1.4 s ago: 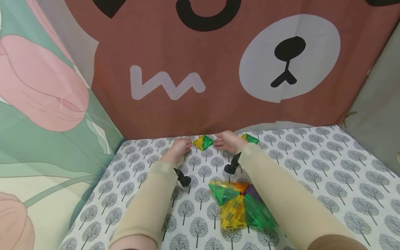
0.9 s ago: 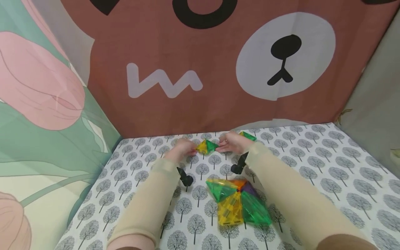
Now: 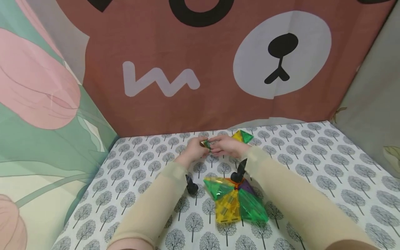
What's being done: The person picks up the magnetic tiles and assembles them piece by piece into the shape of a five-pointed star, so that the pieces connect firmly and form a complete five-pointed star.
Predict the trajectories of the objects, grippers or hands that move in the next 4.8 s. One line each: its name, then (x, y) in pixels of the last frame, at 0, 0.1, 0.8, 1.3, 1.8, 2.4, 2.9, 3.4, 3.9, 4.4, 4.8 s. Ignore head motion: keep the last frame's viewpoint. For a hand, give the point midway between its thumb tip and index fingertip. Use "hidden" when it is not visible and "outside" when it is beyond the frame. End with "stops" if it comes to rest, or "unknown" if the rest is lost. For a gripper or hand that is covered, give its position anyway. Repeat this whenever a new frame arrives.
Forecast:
yellow-green magnetic tile pair: (206, 144) (206, 145) (220, 144) (218, 148) (218, 152) (217, 153) (222, 150) (224, 153) (226, 155) (231, 157) (235, 164)
left hand: (210, 144) (211, 145) (219, 141) (225, 150) (224, 150) (222, 153) (219, 149) (217, 149) (219, 150) (222, 154) (225, 162)
right hand: (212, 143) (214, 143) (225, 144) (222, 147) (219, 153) (221, 155) (228, 153) (234, 155) (234, 157) (243, 155) (248, 164)

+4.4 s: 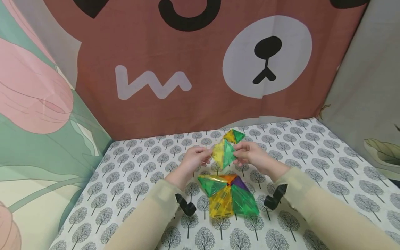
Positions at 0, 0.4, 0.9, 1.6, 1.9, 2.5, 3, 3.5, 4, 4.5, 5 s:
yellow-green magnetic tile pair: (224, 154) (227, 161) (227, 166) (227, 168) (226, 170) (226, 171) (226, 170) (226, 171) (216, 171) (214, 178) (213, 178)
left hand: (215, 152) (218, 159) (219, 164) (219, 168) (220, 169) (220, 170) (219, 170) (217, 171) (205, 174) (204, 184) (196, 175)
right hand: (235, 152) (239, 160) (239, 165) (238, 167) (237, 169) (236, 171) (254, 187) (259, 200) (266, 183) (267, 173) (270, 157)

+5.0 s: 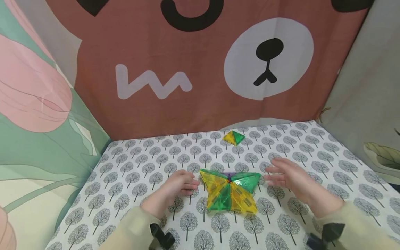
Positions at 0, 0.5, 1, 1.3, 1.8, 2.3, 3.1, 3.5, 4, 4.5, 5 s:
yellow-green magnetic tile pair: (234, 138) (233, 138) (226, 146) (222, 154) (223, 156) (221, 159) (226, 161) (226, 165) stops
left hand: (196, 176) (194, 157) (205, 149) (207, 147) (210, 151) (212, 156) (216, 160) (216, 165) (217, 168) (217, 168) (206, 168)
right hand: (271, 160) (244, 144) (236, 155) (231, 162) (238, 150) (235, 155) (238, 159) (239, 163) (237, 166) (237, 167) (247, 165)

